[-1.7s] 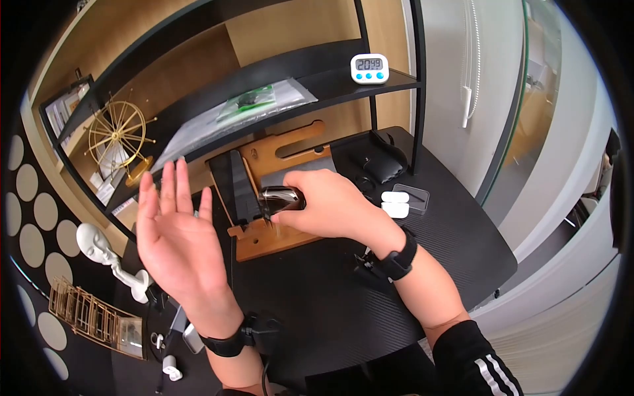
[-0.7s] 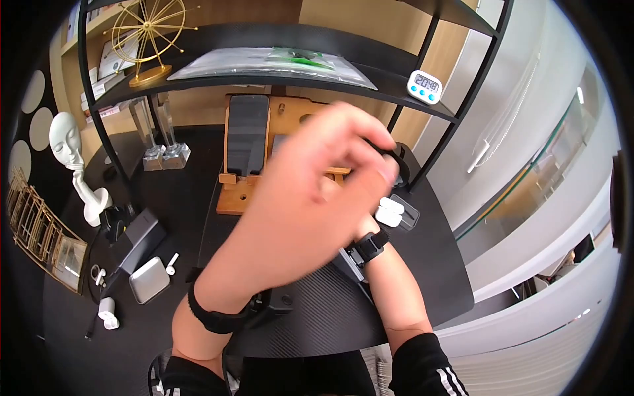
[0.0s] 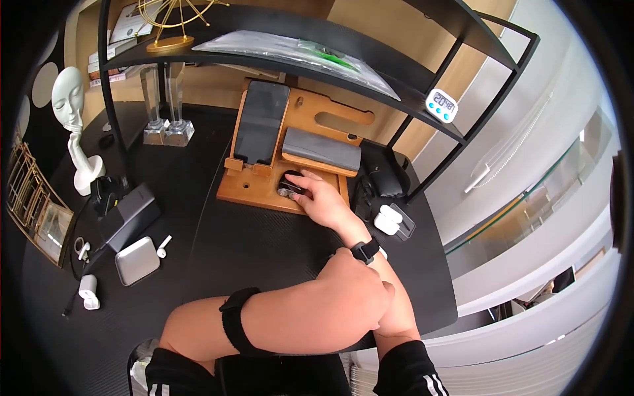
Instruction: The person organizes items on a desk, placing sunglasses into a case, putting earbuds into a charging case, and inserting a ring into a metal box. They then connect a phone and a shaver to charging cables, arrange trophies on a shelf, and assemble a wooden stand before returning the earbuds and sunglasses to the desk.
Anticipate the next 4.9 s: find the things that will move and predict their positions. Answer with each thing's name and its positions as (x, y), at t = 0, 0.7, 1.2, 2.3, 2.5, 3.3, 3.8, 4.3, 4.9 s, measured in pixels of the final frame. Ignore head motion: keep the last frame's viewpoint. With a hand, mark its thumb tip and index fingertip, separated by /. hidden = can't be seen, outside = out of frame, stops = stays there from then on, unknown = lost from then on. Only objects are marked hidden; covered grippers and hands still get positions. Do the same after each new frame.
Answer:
wide white earbud case: (387, 220) (387, 220) (387, 220) (386, 215) (390, 209) (380, 214) (373, 206) (360, 212) (325, 200)
left hand: (370, 324)/(364, 296) (365, 312)/(364, 281) (359, 284)/(338, 260) (357, 250)/(347, 236) (363, 245)/(360, 220) (381, 228)/(374, 216) (381, 215)/(375, 210) (363, 217)/(352, 210) (329, 201)/(327, 185)
right hand: (297, 198)/(291, 176) (303, 200)/(300, 170) (393, 221)/(403, 201) (388, 228)/(397, 210) (391, 222)/(402, 205) (381, 229)/(390, 201) (383, 227)/(392, 201) (372, 227)/(373, 211) (371, 228)/(369, 214)

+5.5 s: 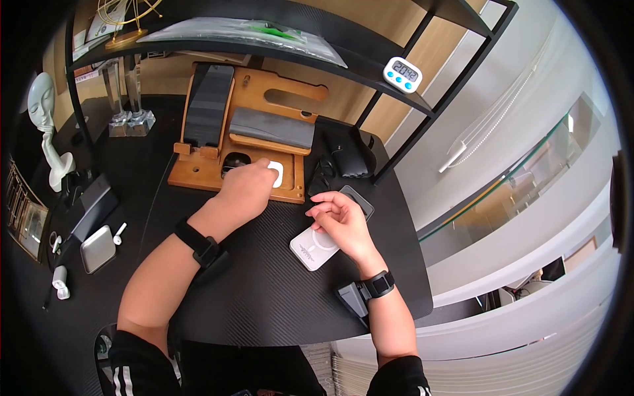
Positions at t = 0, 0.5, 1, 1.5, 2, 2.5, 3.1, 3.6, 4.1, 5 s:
wide white earbud case: (274, 174) (272, 168) (261, 166) (263, 171) stops
white earbud charging case: (60, 281) (60, 281) (60, 281) (60, 281) (60, 281) (60, 281) (62, 283) (68, 298) (83, 303) (84, 301)
white earbud: (119, 235) (119, 235) (119, 235) (119, 235) (119, 235) (119, 235) (118, 225) (115, 227) (102, 198) (85, 196)
white earbud: (56, 243) (56, 243) (56, 243) (56, 243) (56, 243) (56, 243) (56, 243) (56, 243) (56, 243) (63, 205)
left hand: (264, 191)/(268, 180) (275, 201)/(285, 186) (269, 215)/(273, 182) (312, 335)/(333, 299) (124, 325)/(112, 279) (71, 310)/(57, 266) (52, 294)/(64, 269) (67, 311)/(62, 290) (88, 321)/(73, 299) (87, 317)/(75, 292)
right hand: (317, 214)/(313, 200) (315, 215)/(311, 202) (314, 218)/(309, 206) (318, 219)/(310, 209) (316, 219)/(310, 212) (243, 216)/(235, 206) (116, 236)/(117, 231) (111, 237)/(121, 225) (95, 187)/(96, 185) (55, 238)/(55, 235)

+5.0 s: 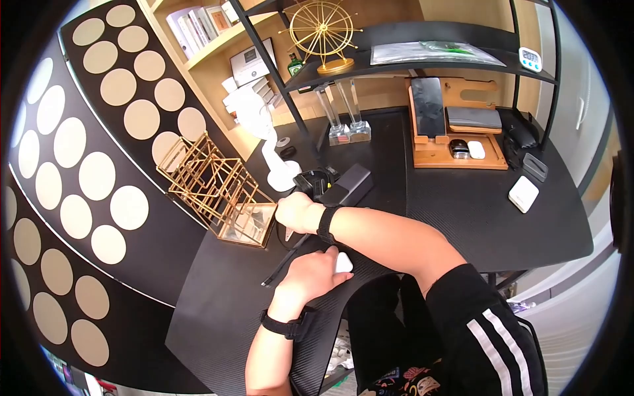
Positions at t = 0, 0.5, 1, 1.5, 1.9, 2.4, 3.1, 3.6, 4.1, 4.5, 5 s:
white earbud charging case: (343, 263) (343, 264) (442, 177) (511, 162) (509, 182) stops
white earbud: (363, 172) (356, 170) (492, 182) (523, 173) (523, 177) stops
white earbud: (329, 184) (351, 155) (479, 170) (515, 163) hidden hidden (512, 166) stops
left hand: (348, 275)/(332, 257) (351, 276)/(331, 260) (452, 188)/(444, 183) (516, 164)/(513, 166) (514, 187)/(509, 190) (516, 193)/(511, 190) (513, 194)/(509, 190) (512, 194)/(507, 186) (515, 194)/(507, 185) stops
right hand: (296, 221)/(294, 219) (348, 163)/(350, 167) (482, 171)/(484, 172) (519, 163)/(515, 159) (519, 168)/(512, 165) (511, 174)/(506, 171) (507, 180)/(502, 175) (509, 180)/(503, 175) (510, 179)/(503, 174) (508, 181)/(503, 174) (511, 175)/(504, 172)

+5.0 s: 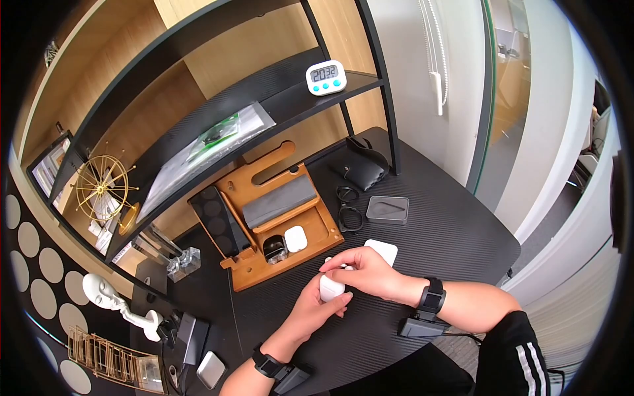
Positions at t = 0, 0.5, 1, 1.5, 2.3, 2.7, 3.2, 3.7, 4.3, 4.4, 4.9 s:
white earbud charging case: (331, 287) (328, 287) (329, 286) (330, 285) (331, 284) (329, 282) (322, 281) (321, 283) (316, 291) (323, 289) (326, 288)
white earbud: (349, 268) (345, 271) (350, 262) (354, 254) (355, 253) (352, 260) hidden hidden hidden hidden hidden
white earbud: (328, 259) (328, 259) (334, 247) (338, 239) (334, 235) (330, 240) (332, 240) (328, 249) (313, 284) (316, 278) (320, 264)
left hand: (349, 295)/(343, 279) (345, 295)/(342, 273) (347, 293)/(342, 279) (347, 293)/(341, 283) (347, 292)/(338, 271) (344, 289)/(337, 272) (340, 285)/(330, 275) (339, 285)/(332, 279) (346, 297)/(338, 276) (345, 298)/(340, 277) (343, 296)/(328, 266)
right hand: (330, 274)/(322, 270) (327, 288)/(318, 274) (332, 276)/(324, 260) (335, 270)/(329, 252) (350, 239)/(331, 239) (342, 246)/(327, 245) (342, 245)/(332, 247) (339, 258)/(336, 250) (325, 288)/(309, 281) (327, 285)/(311, 277) (331, 272)/(315, 252)

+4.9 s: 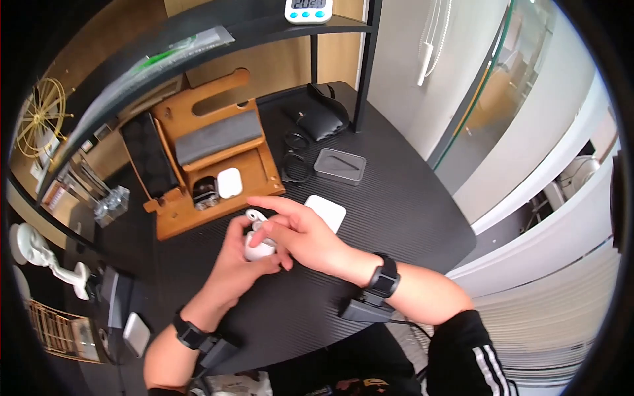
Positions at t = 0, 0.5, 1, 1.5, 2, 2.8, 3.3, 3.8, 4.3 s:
white earbud: hidden (287, 235) (294, 222) (289, 234) (290, 235) (291, 230) (272, 230) (266, 226) (259, 227)
white earbud: (255, 216) (270, 205) (267, 224) (261, 235) (260, 234) (257, 242) hidden hidden hidden
right hand: (267, 227)/(250, 201) (273, 213)/(265, 207) (268, 226)/(268, 220) (263, 242)/(263, 236) (259, 244)/(267, 241) (285, 213)/(268, 184) (268, 221)/(271, 171) (267, 227)/(268, 172) (258, 234)/(259, 182)

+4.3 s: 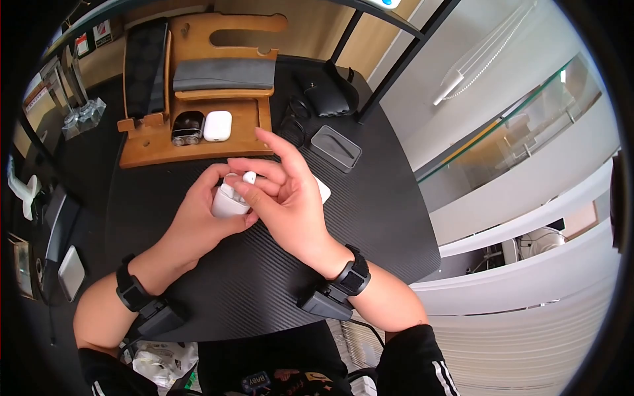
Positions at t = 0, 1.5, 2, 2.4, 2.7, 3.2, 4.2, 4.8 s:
white earbud charging case: (230, 199) (234, 197) (229, 195) (231, 195) (256, 161) (254, 126) (245, 126) (245, 126)
white earbud: (247, 181) (244, 195) hidden hidden hidden hidden hidden hidden
white magnetic power bank: (317, 193) (317, 193) (317, 193) (317, 193) (317, 193) (317, 193) (283, 206) (291, 201)
left hand: (256, 216)/(249, 177) (254, 219)/(246, 176) (249, 214)/(231, 161) (244, 219)/(230, 159) (250, 220)/(238, 165) (249, 215)/(243, 171) (248, 213)/(245, 178) (247, 209)/(248, 181)
right hand: (243, 188)/(262, 131) (253, 179)/(257, 149) (278, 167)/(271, 141) (240, 199)/(238, 172) (272, 156)/(272, 141) (258, 118)/(263, 112) (304, 198)/(300, 160) (304, 230)/(302, 170)

